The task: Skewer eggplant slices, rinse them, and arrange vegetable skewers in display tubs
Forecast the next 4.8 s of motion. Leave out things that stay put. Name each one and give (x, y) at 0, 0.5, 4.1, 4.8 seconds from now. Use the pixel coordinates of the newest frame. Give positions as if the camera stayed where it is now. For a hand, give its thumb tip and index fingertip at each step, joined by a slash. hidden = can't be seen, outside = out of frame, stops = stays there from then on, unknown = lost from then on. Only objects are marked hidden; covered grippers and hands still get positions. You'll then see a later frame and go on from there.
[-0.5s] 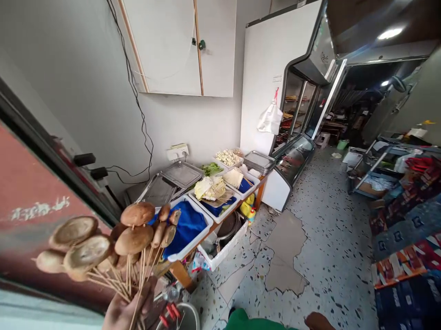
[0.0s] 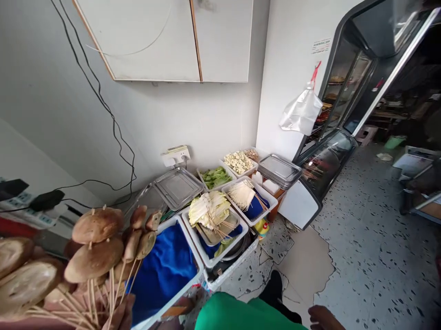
bunch of mushroom skewers: (102, 270) (165, 208) (184, 185) (184, 185)

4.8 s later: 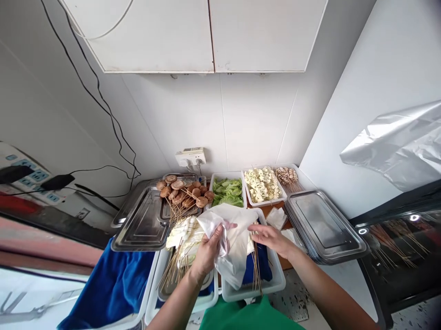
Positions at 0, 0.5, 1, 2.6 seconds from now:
clear plastic bag: (231, 240) (262, 201) (271, 253) outside
left hand: (222, 226)/(229, 225) (249, 211)/(238, 200) (260, 259)/(257, 261) outside
right hand: (253, 233)/(249, 225) (278, 184)/(276, 185) (282, 261)/(268, 238) (208, 300)/(217, 305)

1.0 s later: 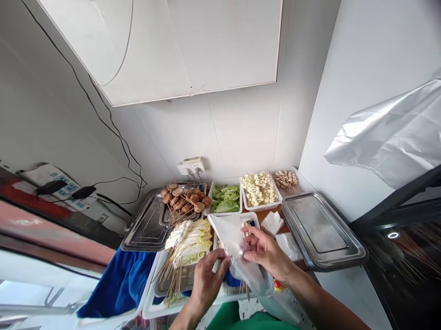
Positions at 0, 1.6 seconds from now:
clear plastic bag: (241, 252) outside
left hand: (231, 258)/(230, 260) outside
right hand: (244, 258)/(240, 238) (187, 296)/(196, 302)

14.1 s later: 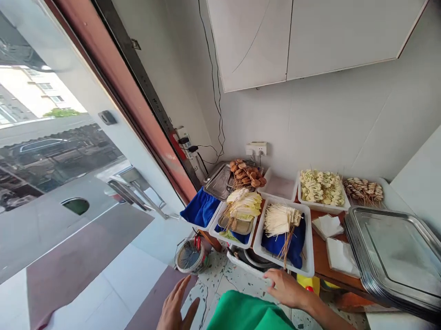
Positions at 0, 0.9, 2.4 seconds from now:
bunch of mushroom skewers: (246, 175) (241, 169) (247, 164)
right hand: (270, 289)/(261, 283) (249, 179)/(250, 180) (249, 176)/(251, 176)

